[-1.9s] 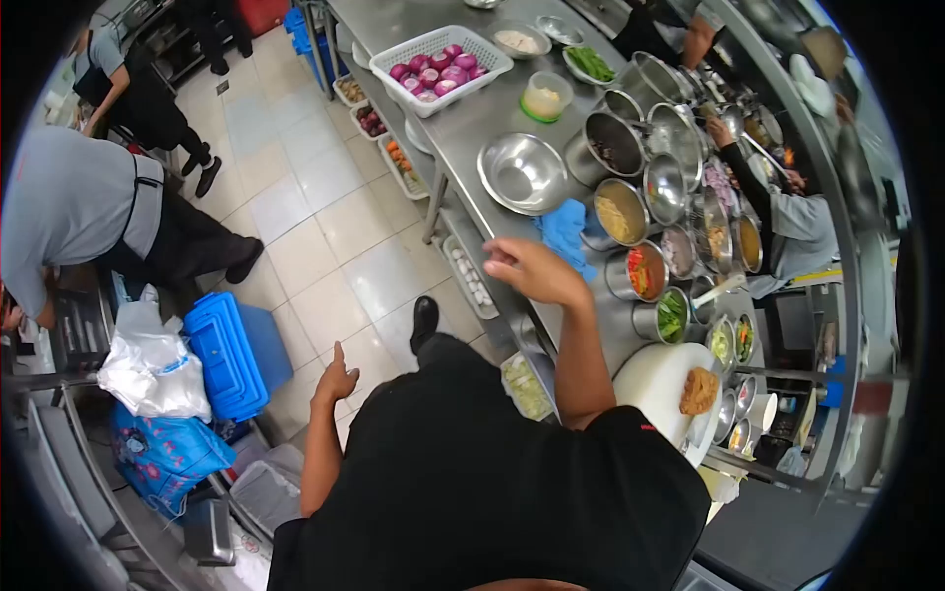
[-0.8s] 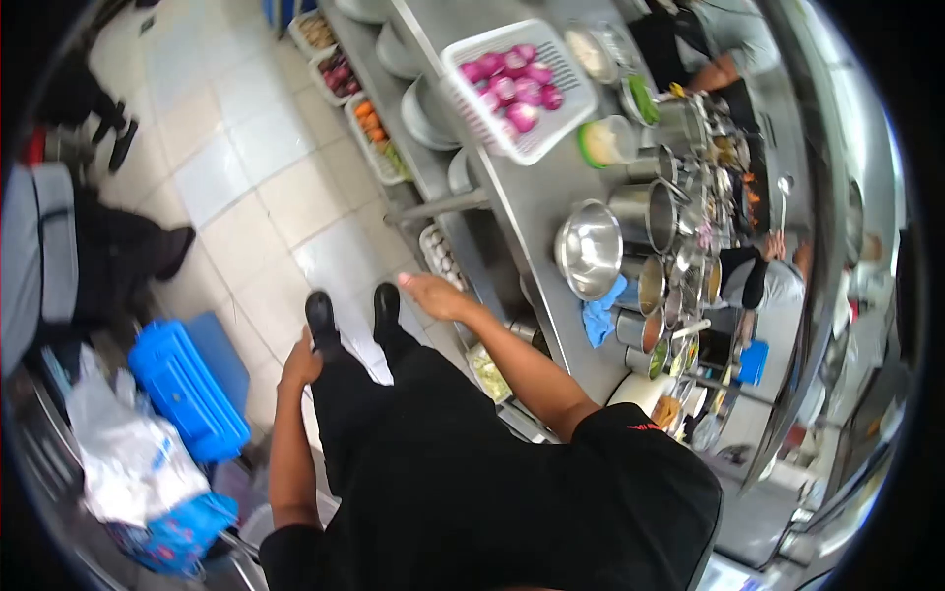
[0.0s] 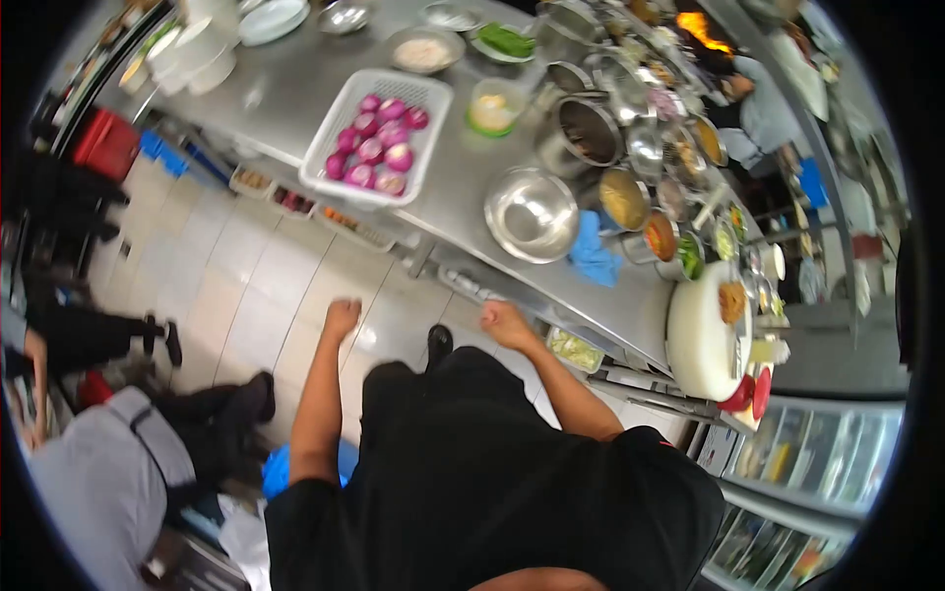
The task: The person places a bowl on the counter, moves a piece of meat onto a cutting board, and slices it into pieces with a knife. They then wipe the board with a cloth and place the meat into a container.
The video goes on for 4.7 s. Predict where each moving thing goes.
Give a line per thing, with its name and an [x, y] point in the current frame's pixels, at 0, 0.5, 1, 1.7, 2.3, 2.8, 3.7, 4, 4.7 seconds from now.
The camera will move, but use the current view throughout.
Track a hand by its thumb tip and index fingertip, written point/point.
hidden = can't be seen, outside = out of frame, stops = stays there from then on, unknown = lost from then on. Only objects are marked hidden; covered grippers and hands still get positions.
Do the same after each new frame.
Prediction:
white square bowl: hidden hidden hidden hidden hidden [548, 368] [649, 306] stops
left hand: [358, 299]/[356, 314] [403, 303]/[409, 305] [359, 370]/[362, 372] [378, 398]/[379, 399] [380, 381]/[379, 379] [412, 391]/[409, 385] [514, 420]/[502, 399] [504, 405]/[486, 375] [676, 351]/[675, 345]
right hand: [481, 324]/[490, 322] [533, 315]/[525, 316] [552, 270]/[535, 280] [576, 270]/[566, 276] [564, 284]/[557, 290] [554, 392]/[545, 397] [661, 327]/[646, 339] [660, 376]/[651, 386] [728, 349]/[739, 339]

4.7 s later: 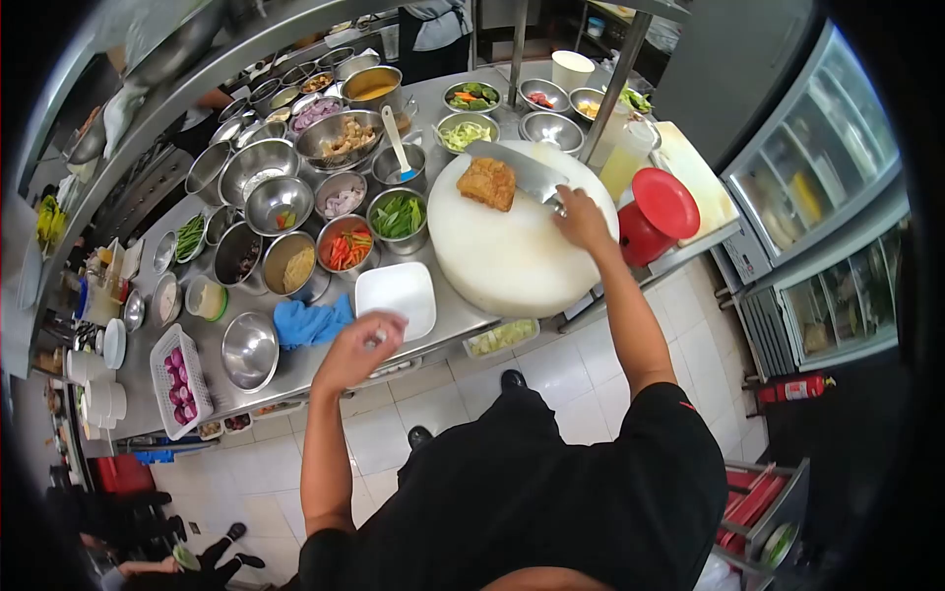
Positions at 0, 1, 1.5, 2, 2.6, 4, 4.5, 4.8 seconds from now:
large steel cleaver: [534, 177] [612, 220] [604, 212] [610, 219] [588, 242] [538, 270] [536, 271] [522, 257]
browned pork belly block: [487, 183] [506, 189] [501, 220] [503, 215] [527, 237] [526, 234] stops
left hand: [399, 342]/[399, 335] [495, 207]/[504, 169] [486, 198]/[472, 237] [518, 243]/[488, 192] [527, 258]/[523, 225] [508, 265]/[499, 239] stops
right hand: [557, 218]/[559, 192] [630, 263]/[626, 257] [628, 256]/[627, 253] [624, 249]/[622, 241] [608, 266]/[613, 262] [576, 316]/[579, 303] [570, 311]/[572, 296] [554, 282]/[559, 270]

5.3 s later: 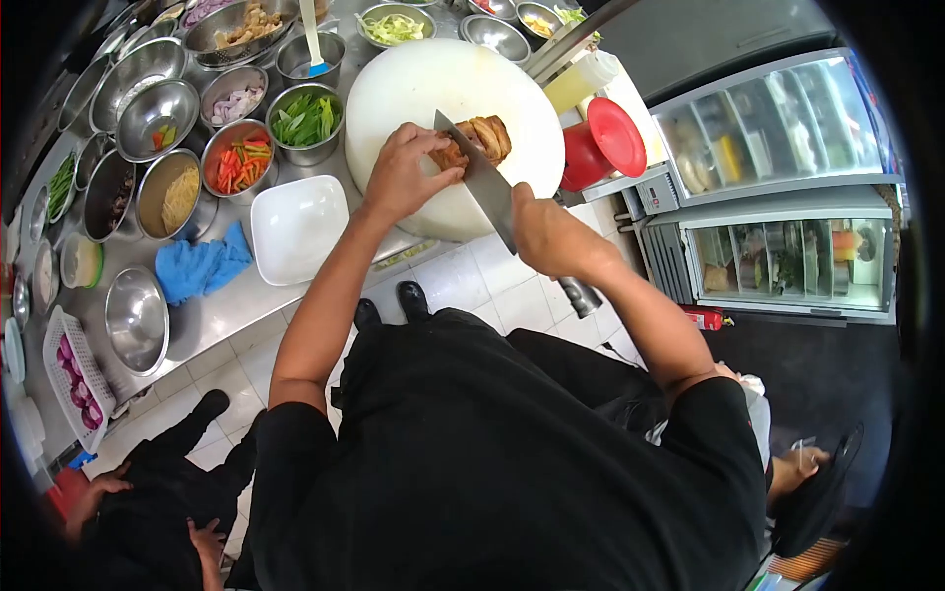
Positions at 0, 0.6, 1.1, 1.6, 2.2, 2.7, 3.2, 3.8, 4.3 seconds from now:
large steel cleaver: [492, 195] [495, 202] [492, 195] [549, 165] [524, 169] [509, 172] [514, 185] [510, 190] [579, 181]
browned pork belly block: [475, 143] [458, 173] [458, 173] [501, 142] [489, 150] [501, 148] [566, 146] stops
left hand: [457, 177]/[447, 145] [544, 129]/[549, 84] [438, 73]/[422, 41] [482, 132]/[465, 119] [472, 146]/[454, 125] [470, 147]/[453, 125] [574, 76]/[595, 33] [488, 63]/[476, 26] [506, 132]/[502, 124]
right hand: [531, 230]/[531, 215] [523, 219]/[524, 205] [522, 226]/[521, 206] [565, 199]/[573, 193] [543, 202]/[549, 196] [535, 211]/[535, 198] [539, 204]/[543, 199] [536, 220]/[536, 206] [593, 213]/[600, 211]

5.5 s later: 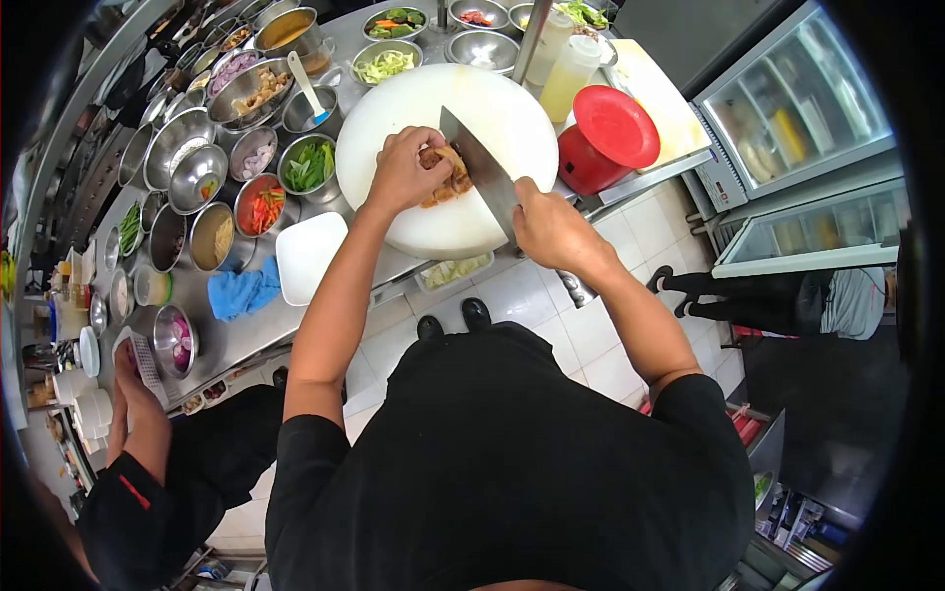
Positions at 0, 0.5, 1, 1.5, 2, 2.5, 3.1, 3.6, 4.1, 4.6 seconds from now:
large steel cleaver: [493, 188] [494, 192] [496, 206] [493, 197] [582, 199] [587, 172] [534, 206] [510, 221] [472, 210] [476, 216]
browned pork belly block: [450, 168] [430, 169] [430, 169] [430, 169] [480, 144] [493, 134] stops
thick pork belly slice: [421, 188] [421, 188] [428, 180] [435, 172] [441, 165] [429, 166] [438, 198] [436, 204] stops
left hand: [444, 166]/[437, 148] [489, 61]/[482, 21] [527, 128]/[527, 88] [421, 162]/[385, 122] [464, 188]/[438, 136] [445, 188]/[392, 153] [440, 225]/[418, 180] [441, 223]/[429, 195] stops
right hand: [524, 212]/[530, 205] [523, 210]/[532, 207] [521, 227]/[522, 212] [519, 212]/[527, 210] [605, 224]/[603, 225] [607, 192]/[610, 198] [568, 211]/[580, 215] [552, 223]/[566, 225] [507, 213]/[519, 211] [507, 228]/[520, 220]

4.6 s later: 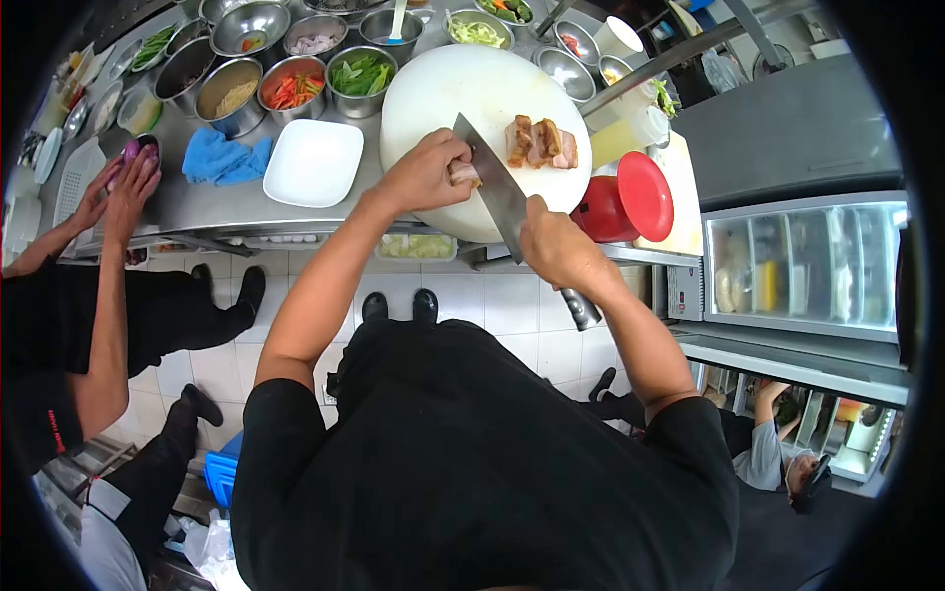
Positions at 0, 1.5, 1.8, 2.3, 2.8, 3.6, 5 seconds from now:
large steel cleaver: [503, 201] [558, 197] [553, 209] [526, 190] [515, 195] [533, 168] [571, 221]
thick pork belly slice: [464, 174] [480, 166] [478, 164] [474, 166] [474, 167] [465, 106] [450, 97]
thick pork belly slice: [518, 140] [518, 140] [518, 140] [518, 140] [518, 140] [518, 140] [501, 185]
left hand: [463, 188]/[464, 162] [485, 186]/[478, 148] [482, 179]/[478, 154] [479, 177]/[476, 159] [480, 179]/[473, 164] [472, 121]/[467, 82] [491, 205]/[497, 167]
right hand: [527, 226]/[540, 226] [585, 213]/[594, 227] [585, 226]/[595, 235] [560, 205]/[563, 208] [540, 226]/[549, 219] [557, 189]/[562, 185] [597, 248]/[605, 253]

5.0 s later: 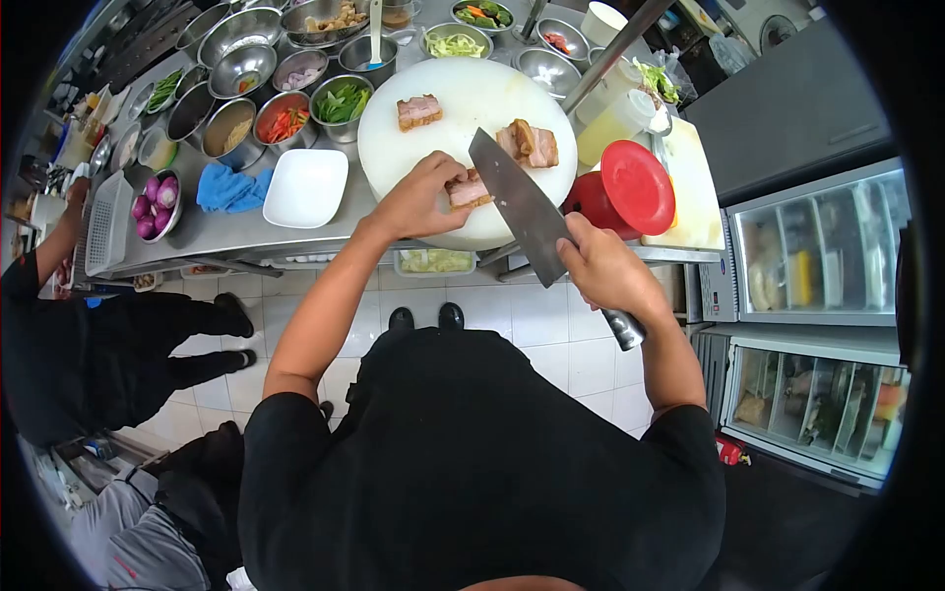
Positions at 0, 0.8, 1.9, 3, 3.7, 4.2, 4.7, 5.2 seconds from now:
large steel cleaver: [532, 219] [506, 214] [482, 203] [540, 213] [524, 204] [504, 201] [552, 222] [511, 167]
thick pork belly slice: [470, 191] [463, 193] [456, 192] [474, 185] [472, 188] [472, 189] [479, 185] [445, 113]
left hand: [461, 212]/[464, 173] [462, 205]/[461, 179] [454, 208]/[452, 184] [478, 197]/[469, 162] [475, 195]/[471, 174] [477, 204]/[471, 179] [491, 215]/[468, 148] [453, 134]/[438, 76]
right hand: [562, 243]/[574, 249] [541, 232]/[553, 232] [512, 222]/[525, 228] [572, 231]/[584, 239] [553, 217]/[568, 222] [535, 239]/[543, 231] [583, 243]/[594, 241] [535, 183]/[543, 178]

